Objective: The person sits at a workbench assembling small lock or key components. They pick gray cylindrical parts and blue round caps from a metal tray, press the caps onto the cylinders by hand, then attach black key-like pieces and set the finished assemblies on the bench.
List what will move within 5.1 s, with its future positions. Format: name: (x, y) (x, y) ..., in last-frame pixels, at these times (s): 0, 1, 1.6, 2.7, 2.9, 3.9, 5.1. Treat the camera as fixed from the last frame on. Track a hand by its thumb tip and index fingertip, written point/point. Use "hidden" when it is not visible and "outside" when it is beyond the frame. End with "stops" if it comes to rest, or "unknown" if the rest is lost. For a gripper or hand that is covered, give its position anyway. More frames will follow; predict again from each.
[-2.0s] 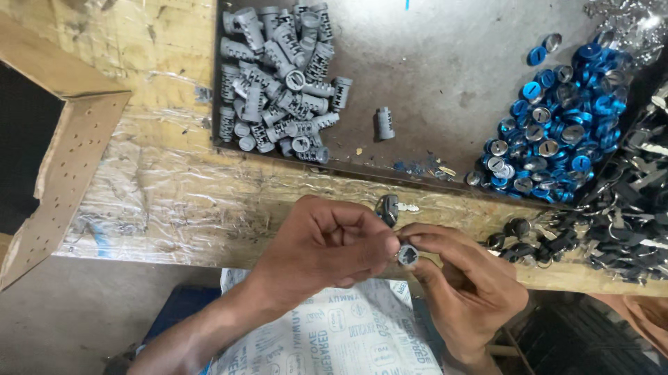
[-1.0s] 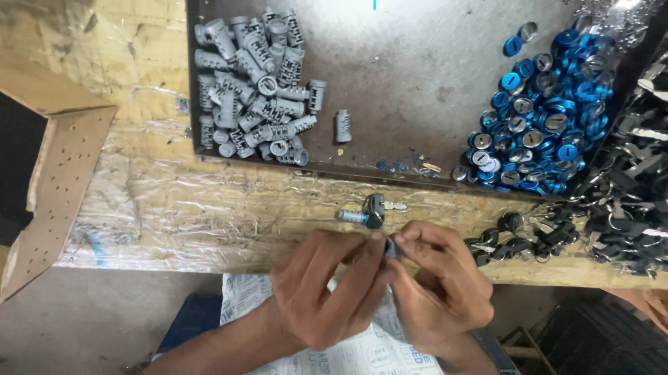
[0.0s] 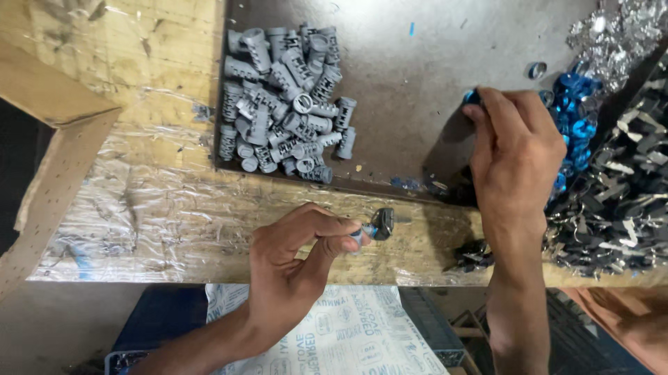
gray lock cylinder: (356, 239) (370, 273) (344, 243) (402, 253) hidden hidden hidden
blue round cap: (472, 99) (384, 276) (351, 242) (421, 242) hidden hidden hidden
black keys with capped cylinder: (382, 223) (382, 223) (398, 256) (420, 234) hidden hidden hidden
left hand: (346, 236)/(353, 229) (395, 273)/(401, 258) (353, 246)/(360, 232) (372, 249)/(376, 227) (338, 231)/(350, 222) (370, 244)/(381, 252) (336, 225)/(338, 236)
right hand: (472, 107)/(481, 92) (370, 272)/(386, 268) (414, 256)/(415, 239) (460, 253)/(441, 246) outside (592, 58)/(598, 52) (449, 32)/(450, 11)

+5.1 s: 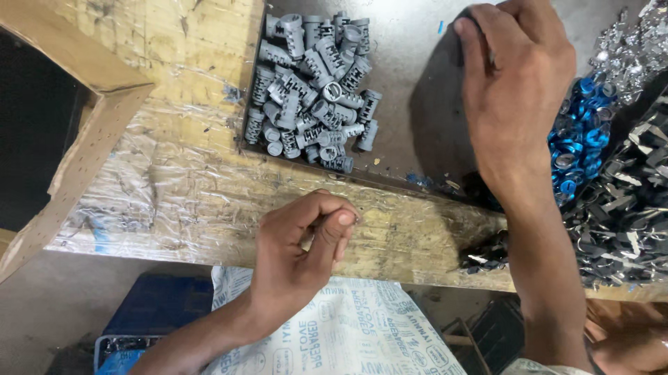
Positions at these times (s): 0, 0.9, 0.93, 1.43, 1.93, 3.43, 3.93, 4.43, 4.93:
tiny silver metal piece: hidden (397, 257) (398, 257) hidden hidden (391, 241) (396, 251) (391, 238) (389, 247)
left hand: (351, 216)/(351, 227) (388, 258)/(391, 261) (389, 258)/(392, 260) (379, 230)/(380, 234) (374, 219)/(374, 223) (374, 240)/(389, 234) (381, 248)/(390, 245) (378, 244)/(390, 239) (377, 245)/(385, 244)
right hand: (474, 35)/(476, 15) (412, 259)/(405, 250) (410, 258)/(404, 250) (479, 97)/(471, 91) unknown

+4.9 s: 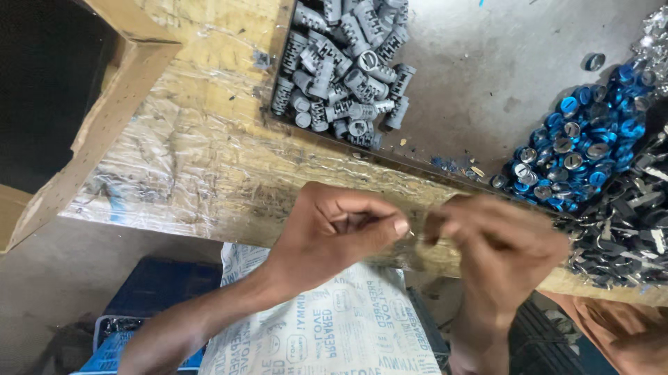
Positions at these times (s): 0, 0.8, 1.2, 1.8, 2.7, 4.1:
gray lock cylinder: (398, 112) (425, 243) (431, 243) (420, 233) (394, 221) (376, 284)
left hand: (397, 229)/(405, 228) (404, 222)/(409, 241) (411, 237)/(412, 245) (411, 228)/(403, 230) (385, 213)/(394, 210) (384, 278)/(390, 266)
right hand: (429, 193)/(428, 184) (432, 244)/(448, 225) (422, 243)/(441, 223) (412, 238)/(430, 226) (525, 160)/(534, 158) (366, 291)/(398, 268)

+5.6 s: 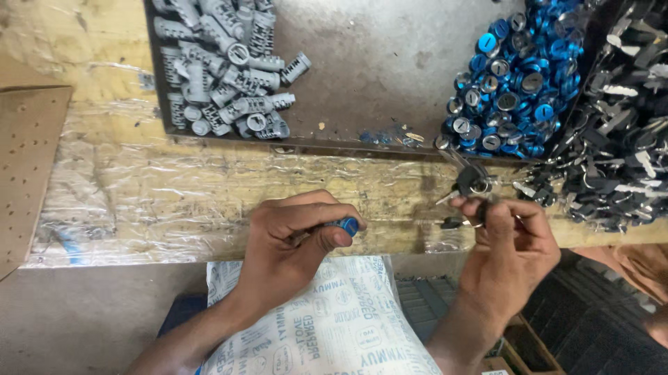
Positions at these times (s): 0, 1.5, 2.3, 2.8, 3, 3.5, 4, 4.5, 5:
gray lock cylinder: (340, 227) (352, 196) (340, 184) stops
blue round cap: (350, 225) (362, 197) (351, 188) stops
black keys on a ring: (472, 187) (382, 186) (373, 184) stops
tiny silver metal piece: hidden hidden hidden (357, 209) (341, 204) hidden hidden hidden hidden
left hand: (352, 234)/(358, 220) (348, 231)/(371, 196) (341, 205)/(341, 199) (354, 221)/(365, 207) (335, 209)/(350, 203) (304, 192)/(313, 195) (323, 189)/(329, 188) (323, 189)/(329, 197) (346, 201)/(355, 205)
right hand: (499, 207)/(497, 209) (572, 14)/(563, 8) outside (373, 221)/(368, 203) (373, 214)/(354, 192) outside (427, 34)/(428, 31) outside (396, 210)/(384, 210)

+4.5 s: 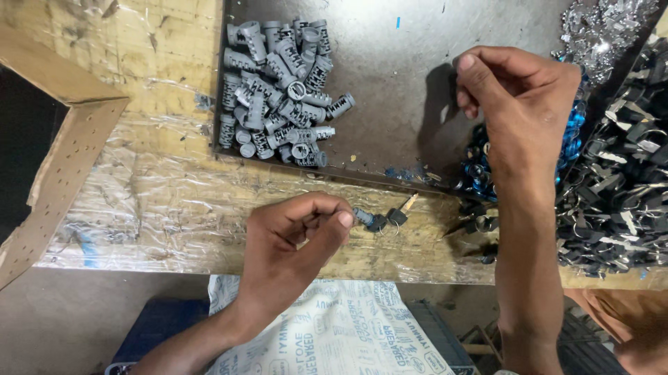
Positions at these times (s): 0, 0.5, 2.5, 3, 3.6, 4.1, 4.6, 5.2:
gray lock cylinder: (339, 105) (339, 105) (339, 105) (339, 105) (339, 105) (339, 105) (339, 105) (368, 197)
tiny silver metal piece: hidden hidden hidden hidden (358, 250) (355, 233) (354, 228) (365, 241)
left hand: (346, 219)/(350, 226) (370, 234)/(377, 238) (346, 220)/(345, 222) (331, 216)/(340, 221) (343, 246)/(358, 242) (348, 239)/(356, 239) (350, 246)/(360, 238) (333, 215)/(343, 224)
right hand: (468, 59)/(463, 58) (416, 248)/(403, 245) outside (332, 174)/(349, 155) (358, 251)/(380, 254) (355, 249)/(362, 231) (360, 246)/(361, 225) (437, 146)/(432, 124)

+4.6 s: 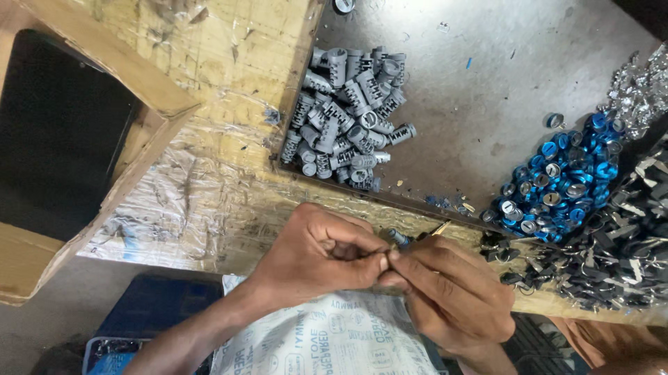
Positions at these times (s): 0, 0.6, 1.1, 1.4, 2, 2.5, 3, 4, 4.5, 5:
gray lock cylinder: (402, 133) (406, 220) (409, 272) (400, 273) (395, 277) (391, 294) (418, 290) (380, 260) (397, 262) (367, 308)
blue round cap: hidden hidden hidden hidden hidden hidden hidden (486, 144) (415, 256) (397, 260)
tiny silver metal piece: (391, 250) (399, 263) (405, 273) hidden hidden hidden hidden hidden hidden hidden
left hand: (385, 267)/(394, 260) (368, 233)/(376, 243) (401, 267)/(404, 274) (392, 269)/(390, 271) (392, 277)/(370, 284) (388, 299)/(367, 303) (442, 310)/(431, 286) (382, 255)/(383, 246) (394, 267)/(396, 261) (386, 301)/(387, 288)
right hand: (394, 267)/(402, 250) (473, 177)/(475, 158) (413, 273)/(428, 253) (397, 278)/(410, 261) (396, 282)/(410, 262) (388, 302)/(397, 281) (409, 291)/(428, 277) (498, 185)/(503, 156) (425, 263)/(432, 251) (359, 320)/(391, 295)

